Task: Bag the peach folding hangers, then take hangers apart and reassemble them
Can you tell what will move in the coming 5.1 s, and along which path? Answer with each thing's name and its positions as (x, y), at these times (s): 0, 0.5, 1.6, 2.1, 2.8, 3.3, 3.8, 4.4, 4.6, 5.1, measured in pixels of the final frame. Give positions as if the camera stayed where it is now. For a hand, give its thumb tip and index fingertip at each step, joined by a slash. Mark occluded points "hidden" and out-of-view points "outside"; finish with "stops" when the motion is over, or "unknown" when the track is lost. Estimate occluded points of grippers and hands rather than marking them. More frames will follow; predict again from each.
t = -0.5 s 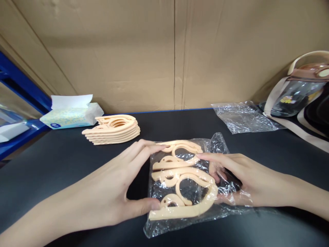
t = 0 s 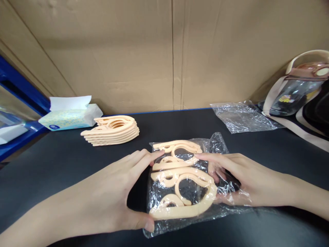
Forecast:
clear plastic bag: (193, 185) (193, 184) (194, 179) stops
peach folding hanger: (184, 193) (184, 191) (182, 186) (181, 189) stops
peach folding hanger: (111, 125) (111, 125) (111, 125) (111, 125) (111, 125) (111, 125) (111, 125) (110, 125) (110, 125) (145, 135)
right hand: (213, 197)/(194, 158) (215, 193)/(194, 159) (213, 184)/(203, 134) (216, 163)/(203, 133) (218, 165)/(203, 135) (218, 165)/(203, 135) (223, 146)/(210, 127) (221, 150)/(210, 127) (222, 152)/(210, 128) (228, 145)/(219, 129)

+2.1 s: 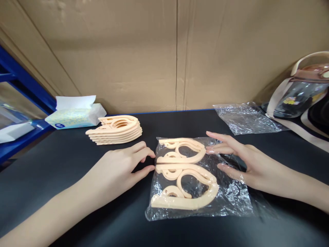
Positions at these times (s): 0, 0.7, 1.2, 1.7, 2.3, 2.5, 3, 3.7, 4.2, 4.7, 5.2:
peach folding hanger: (115, 124) (115, 124) (115, 124) (115, 124) (115, 124) (115, 124) (150, 134) (199, 179) (198, 179) (198, 176) (201, 173)
left hand: (151, 164)/(152, 160) (148, 159)/(150, 163) (145, 154)/(145, 157) (120, 129)/(117, 114) (110, 132)/(108, 112) (112, 131)/(109, 114) (143, 145)/(141, 116) (180, 186)/(186, 151) (182, 191)/(187, 151) (181, 186)/(186, 151) (190, 187)/(195, 147)
right hand: (220, 164)/(207, 133) (222, 166)/(207, 135) (222, 166)/(208, 135) (227, 147)/(213, 127) (225, 151)/(214, 127) (227, 153)/(214, 129) (232, 146)/(224, 129) (221, 181)/(241, 195) (219, 182)/(232, 193) (222, 178)/(218, 174) (217, 196)/(211, 158)

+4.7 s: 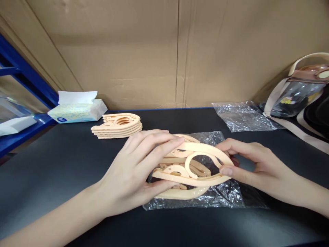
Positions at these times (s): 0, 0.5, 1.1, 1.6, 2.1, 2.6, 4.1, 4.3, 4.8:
peach folding hanger: (193, 164) (196, 161) (203, 165) (199, 183) (219, 152) (257, 141) (199, 159) (191, 160) (185, 160)
left hand: (177, 174)/(182, 141) (186, 175)/(191, 139) (201, 186)/(197, 142) (200, 172)/(189, 183) (187, 187)/(186, 135) (159, 193)/(170, 136) (181, 219)/(198, 168) (179, 207)/(195, 162) (177, 172)/(185, 148)
right hand: (215, 167)/(212, 165) (210, 184)/(205, 148) (212, 178)/(207, 150) (209, 191)/(199, 179) (223, 163)/(218, 130) (258, 145)/(239, 123) (219, 169)/(205, 132) (211, 175)/(200, 135) (208, 169)/(199, 136)

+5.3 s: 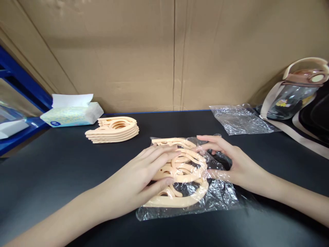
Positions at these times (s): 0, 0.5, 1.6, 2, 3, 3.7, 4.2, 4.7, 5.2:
clear plastic bag: (191, 176) (191, 175) (195, 175) (200, 181) (196, 177) (191, 180) (180, 179) (176, 185) (175, 184)
peach folding hanger: (175, 145) (175, 145) (176, 145) (183, 146) (174, 144) (179, 147) (174, 148) (170, 150) (169, 150)
peach folding hanger: (177, 189) (177, 189) hidden hidden (184, 190) (181, 190) (174, 195) (175, 197) (176, 199)
peach folding hanger: (177, 166) (175, 165) (175, 161) (180, 163) (184, 168) (180, 167) (174, 171) (171, 175) (170, 174)
left hand: (174, 179)/(182, 155) (181, 203)/(190, 161) (223, 204)/(213, 174) (237, 245)/(227, 178) (212, 170)/(210, 151) outside/(222, 193) (202, 235)/(218, 214) unknown
right hand: (201, 171)/(195, 139) (212, 152)/(198, 152) (215, 147)/(208, 131) (219, 142)/(208, 124) (210, 148)/(219, 147) (215, 170)/(213, 156) (208, 194)/(185, 165) (203, 204)/(174, 169) (196, 193)/(172, 170)

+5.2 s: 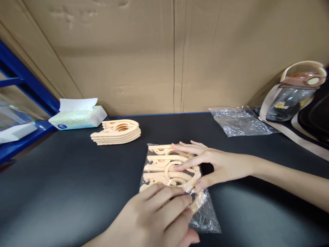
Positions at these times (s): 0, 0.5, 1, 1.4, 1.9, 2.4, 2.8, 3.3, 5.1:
clear plastic bag: (176, 184) (178, 184) (178, 151) (181, 134) (178, 134) (184, 112) (175, 121) (177, 126) (175, 124)
peach folding hanger: (170, 151) (171, 151) (174, 132) (177, 122) (176, 122) (180, 129) (174, 132) (175, 133) (173, 129)
peach folding hanger: (177, 197) (178, 199) (177, 158) (181, 142) (177, 140) (176, 122) (175, 109) hidden (173, 115)
peach folding hanger: (171, 174) (173, 172) (175, 144) (179, 131) (176, 131) (183, 116) (174, 120) stops
clear plastic bag: (240, 121) (240, 121) (240, 121) (240, 121) (240, 121) (240, 121) (240, 121) (240, 121) (238, 179)
left hand: (193, 234)/(195, 212) (190, 219)/(194, 178) (186, 171)/(190, 146) (190, 155)/(192, 131) (182, 148)/(190, 140) (183, 96)/(181, 103) (186, 103)/(183, 103) (183, 118)/(184, 112) (204, 200)/(209, 169)
right hand: (196, 192)/(173, 171) (194, 186)/(174, 144) (200, 162)/(189, 135) (204, 142)/(194, 130) (198, 138)/(190, 130) (186, 131)/(185, 123) (178, 118)/(180, 121) (180, 125)/(187, 115) unknown

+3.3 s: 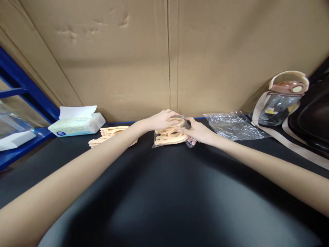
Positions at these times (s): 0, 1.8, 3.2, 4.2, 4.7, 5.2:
clear plastic bag: (234, 126) (226, 183) (186, 193) (183, 196) (179, 197) (175, 197)
left hand: (178, 124)/(180, 118) (195, 204)/(201, 174) unknown

